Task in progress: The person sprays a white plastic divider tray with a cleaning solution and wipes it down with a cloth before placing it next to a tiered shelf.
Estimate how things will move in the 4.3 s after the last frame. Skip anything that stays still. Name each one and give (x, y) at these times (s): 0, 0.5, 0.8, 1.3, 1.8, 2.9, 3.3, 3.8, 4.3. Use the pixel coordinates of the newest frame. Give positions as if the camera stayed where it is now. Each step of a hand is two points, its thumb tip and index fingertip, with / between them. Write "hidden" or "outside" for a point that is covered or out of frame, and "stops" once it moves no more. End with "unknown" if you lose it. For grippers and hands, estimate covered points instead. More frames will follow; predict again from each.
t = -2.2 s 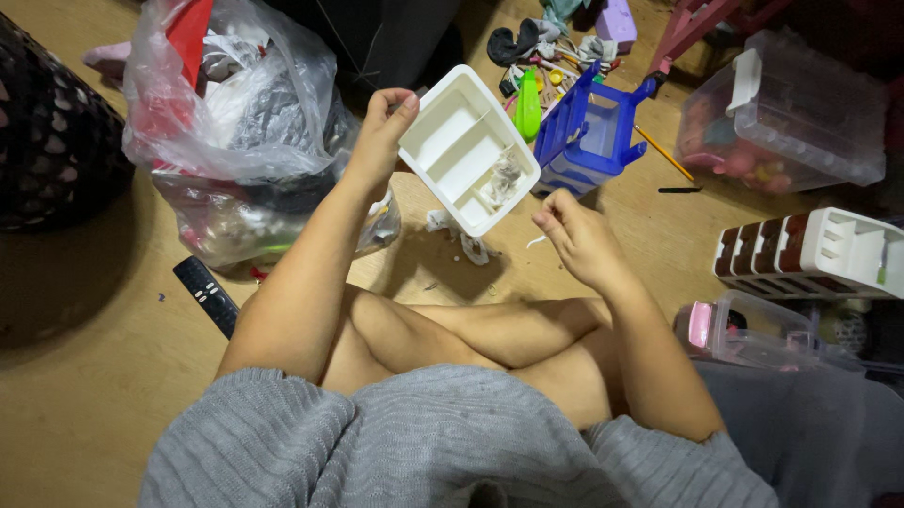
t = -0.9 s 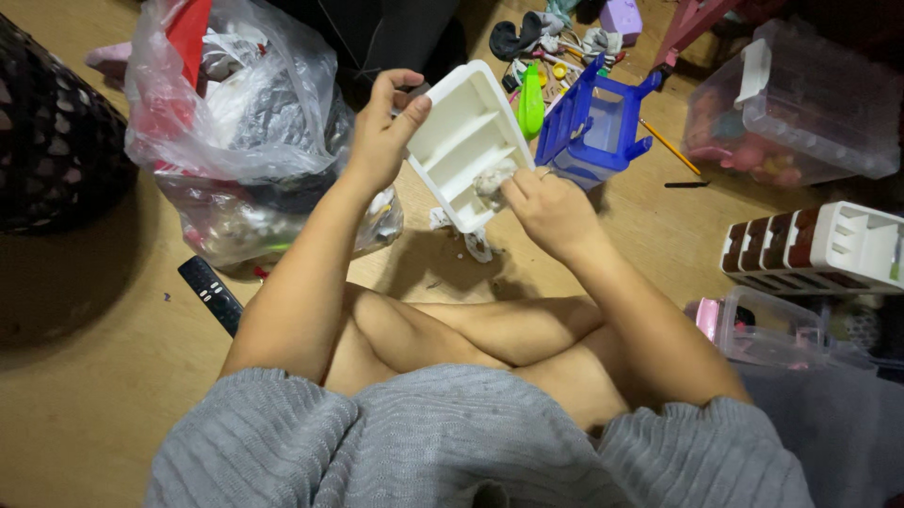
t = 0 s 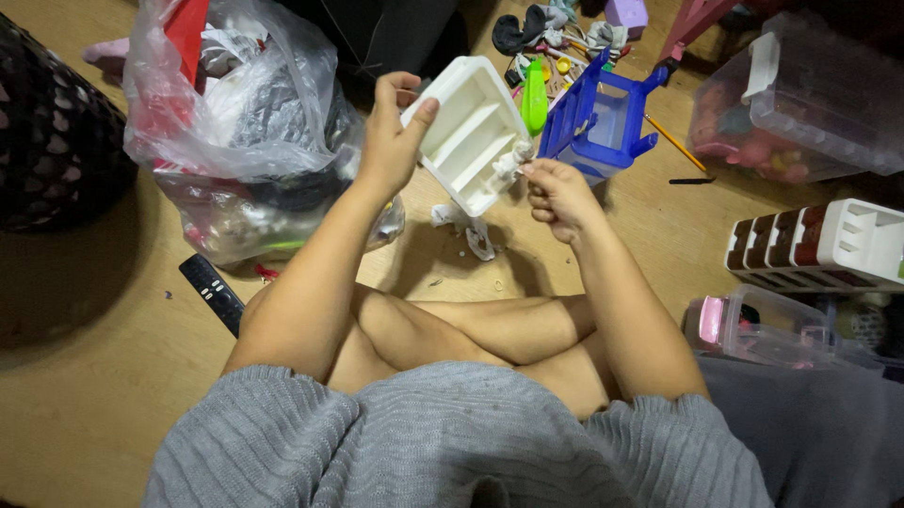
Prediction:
white plastic divider tray: (470, 135) (467, 141) (463, 145) (459, 144) (463, 137) (465, 146) (464, 143) (467, 130) (465, 163)
crumpled white wipe: (508, 164) (499, 157) (493, 158) (477, 191) (483, 184) (462, 182) hidden hidden hidden
left hand: (433, 102)/(411, 81) (419, 101)/(407, 87) (424, 103)/(411, 91) (421, 109)/(400, 89) (416, 104)/(400, 89) (438, 115)/(417, 94) (442, 116)/(418, 94) (435, 112)/(408, 85) (443, 119)/(435, 112)
right hand: (525, 172)/(526, 175) (495, 191)/(491, 181) (495, 189)/(489, 188) (466, 205)/(466, 199) (468, 209)/(468, 197) (486, 186)/(489, 180) (487, 178)/(483, 174) (461, 193)/(450, 178) (501, 171)/(510, 166)

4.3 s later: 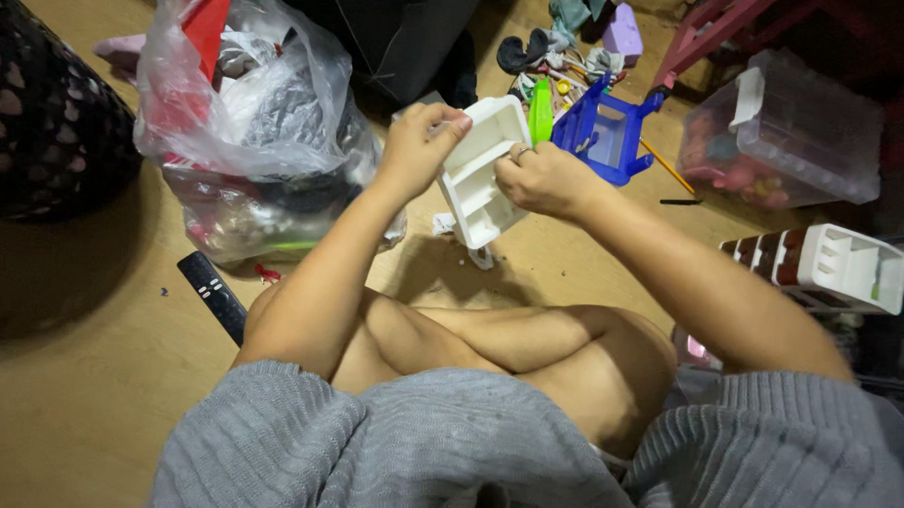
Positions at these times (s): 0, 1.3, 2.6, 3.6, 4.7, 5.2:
crumpled white wipe: hidden (553, 171) (508, 202) (495, 212) (503, 194) (512, 191)
left hand: (468, 125)/(459, 118) (447, 103)/(452, 120) (462, 132)/(456, 123) (459, 116)/(447, 99) (448, 99)/(457, 100) (465, 129)/(457, 102)
right hand: (517, 181)/(526, 177) (557, 188)/(562, 188) (525, 215)/(528, 219) (519, 211)/(501, 206) (497, 239)/(497, 198) (514, 205)/(517, 197)

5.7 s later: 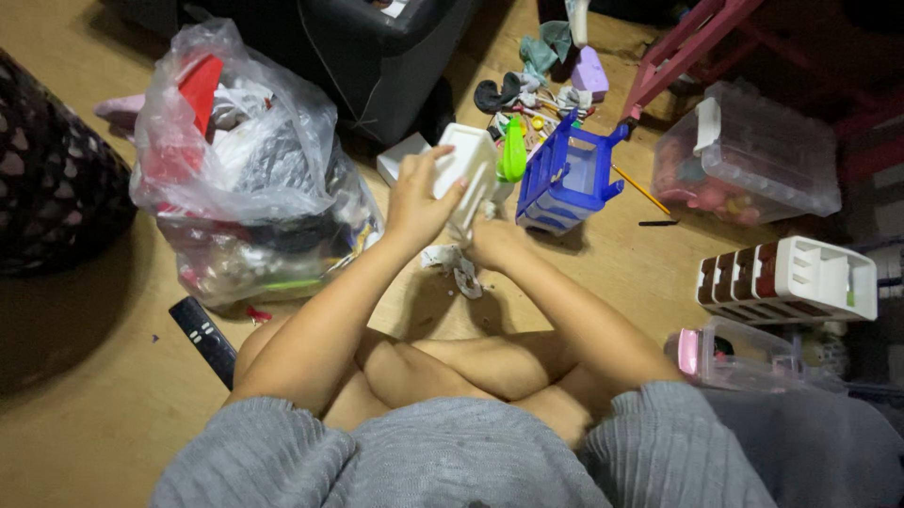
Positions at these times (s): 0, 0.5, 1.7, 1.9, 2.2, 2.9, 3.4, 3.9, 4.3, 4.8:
white plastic divider tray: (465, 175) (461, 171) (462, 167) (460, 162) (461, 154) (471, 158) (450, 151) (455, 150) (459, 156) (447, 147)
crumpled white wipe: (487, 210) hidden (467, 204) (471, 182) (475, 188) (482, 198) (496, 198) (477, 162) (459, 207) (515, 187)
left hand: (461, 187)/(447, 151) (441, 167)/(421, 136) (438, 157)/(416, 121) (439, 156)/(414, 118) (461, 169)/(431, 131) (467, 179)/(431, 157) (411, 146)/(383, 129) (430, 153)/(400, 132) (451, 168)/(414, 150) (416, 139)/(387, 124)
right hand: (468, 241)/(482, 217) (487, 219)/(485, 207) (501, 204)/(497, 199) (502, 205)/(499, 203) (495, 190)/(496, 183) (490, 207)/(484, 208) (508, 224)/(505, 219) (483, 212)/(482, 208) (463, 222)/(451, 217) (504, 211)/(505, 218)

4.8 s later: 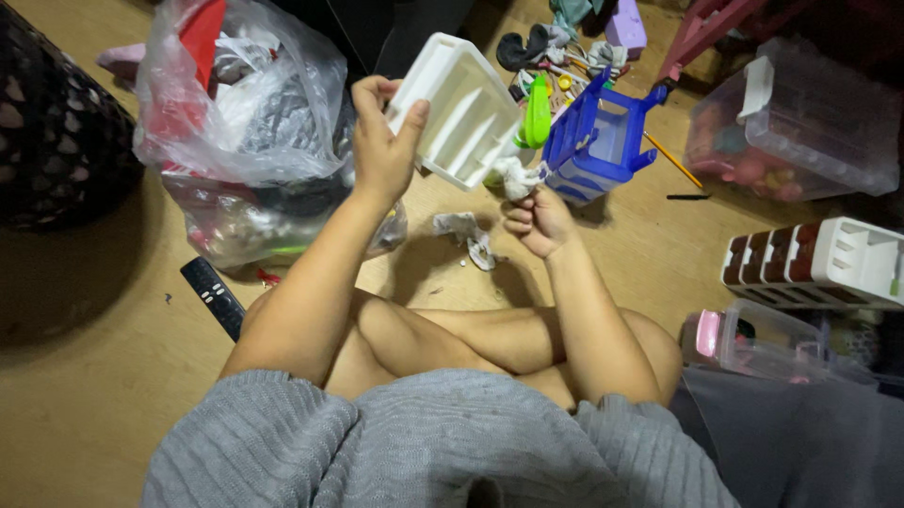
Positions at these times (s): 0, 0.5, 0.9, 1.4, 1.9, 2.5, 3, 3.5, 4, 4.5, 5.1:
white plastic divider tray: (456, 113) (438, 126) (457, 166) (601, 193) (605, 173) (578, 183) (567, 180) (565, 186) (570, 185) stops
crumpled white wipe: (517, 178) (457, 218) (468, 218) (468, 218) (468, 218) (455, 218) (456, 220) (457, 224) (457, 224) (461, 229) (475, 190)
soiled white wipe: (470, 236) (470, 236) (470, 236) (470, 236) (470, 236) (470, 236) (470, 236) (470, 236) (470, 236) (470, 236) (512, 198)
white dental floss pick: hidden hidden hidden hidden hidden hidden hidden (491, 193) (466, 175) (435, 185) (435, 185)
left hand: (421, 104)/(390, 86) (438, 144)/(402, 102) (452, 156)/(414, 112) (516, 267)/(533, 212) (545, 147)/(548, 137) (429, 224)/(436, 220) (439, 227)/(441, 220) (445, 202)/(447, 189) (438, 201)/(443, 179) (454, 219)/(456, 213) (469, 192)/(467, 181)
right hand: (519, 182)/(519, 189) (452, 229)/(449, 221) (490, 192)/(506, 156) (574, 177)/(561, 149) (598, 171)/(571, 135) (602, 159)/(575, 129) (594, 158)/(568, 131) stops

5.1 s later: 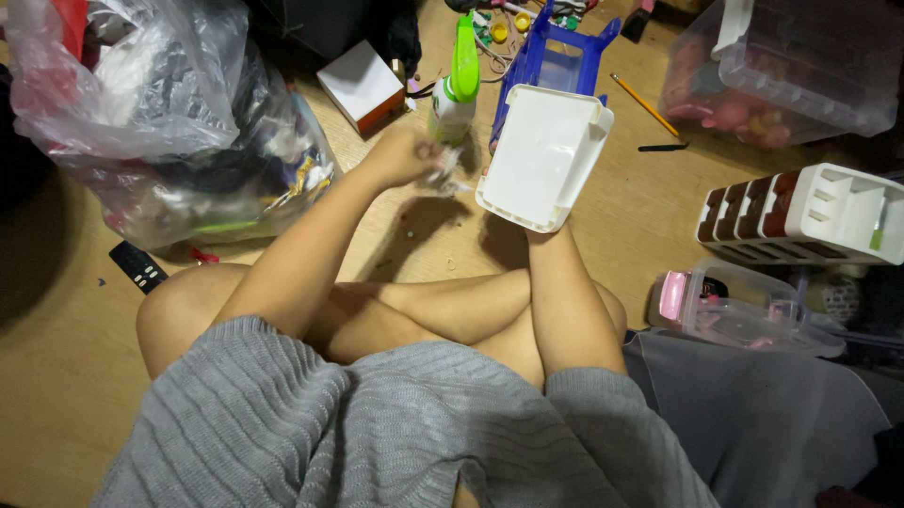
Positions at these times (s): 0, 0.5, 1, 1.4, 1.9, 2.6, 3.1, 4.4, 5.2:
white plastic divider tray: (545, 155) (550, 163) (553, 145) (557, 139) (578, 144) (519, 158) (533, 172) (473, 156) (550, 167)
crumpled white wipe: (442, 165) (512, 135) (592, 134) (554, 85) (532, 187) (555, 128) (561, 150) (451, 209) (438, 225)
left hand: (438, 168)/(435, 155) (557, 193)/(571, 158) (559, 139)/(586, 116) (541, 93)/(550, 79) (519, 191)/(530, 179) (558, 154)/(564, 133) (557, 164)/(563, 136) (456, 191)/(470, 175) (445, 202)/(438, 161)
right hand: (564, 123)/(537, 102) (560, 141)/(535, 120) (553, 144)/(528, 122) (549, 139)/(523, 120) (559, 137)/(536, 116) (507, 151)/(488, 136) (523, 160)/(506, 137) (498, 156)/(493, 163) (590, 153)/(596, 149)

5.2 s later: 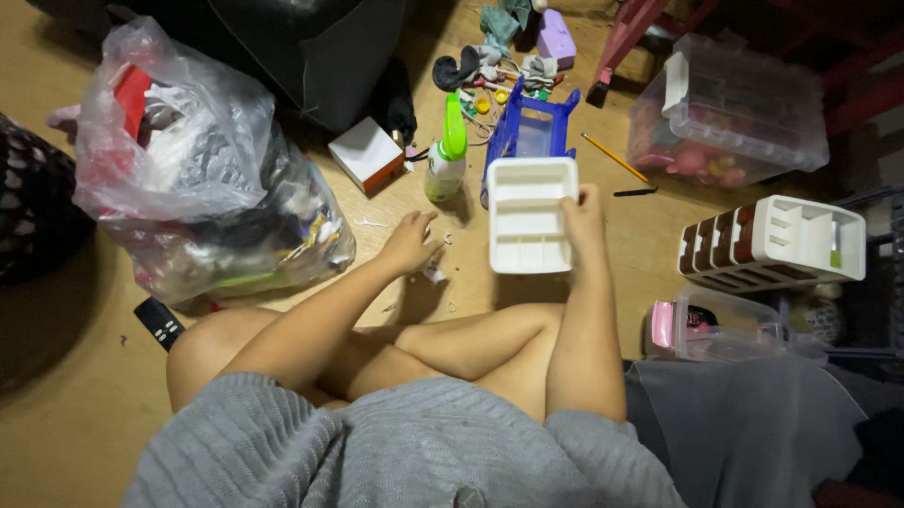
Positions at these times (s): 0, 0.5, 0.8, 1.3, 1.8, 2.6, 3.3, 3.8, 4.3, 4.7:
white plastic divider tray: (533, 214) (580, 95) (561, 97) (626, 185) (685, 224) (698, 226) (724, 213) (720, 212) stops
blue mini drawer unit: (534, 131) (534, 131) (546, 142) (593, 215) (644, 252) (661, 254) (691, 220) (706, 220) stops
crumpled white wipe: (434, 268) (440, 239) stops
left hand: (440, 246)/(433, 210) (512, 108)/(506, 93) (528, 109)/(518, 107) (588, 195)/(583, 170) (654, 217)/(653, 195) (661, 209)/(660, 202) (693, 185)/(699, 171) (680, 189)/(693, 176) (672, 192)/(682, 177) (677, 175)/(676, 168)
right hand: (566, 201)/(571, 198) (612, 87)/(624, 77) (589, 85)/(603, 76) (646, 199)/(665, 178) (710, 240)/(713, 236) (720, 244)/(734, 243) (722, 238)/(750, 256) (726, 235)/(807, 234) (733, 231)/(772, 221) (723, 231)/(773, 221)

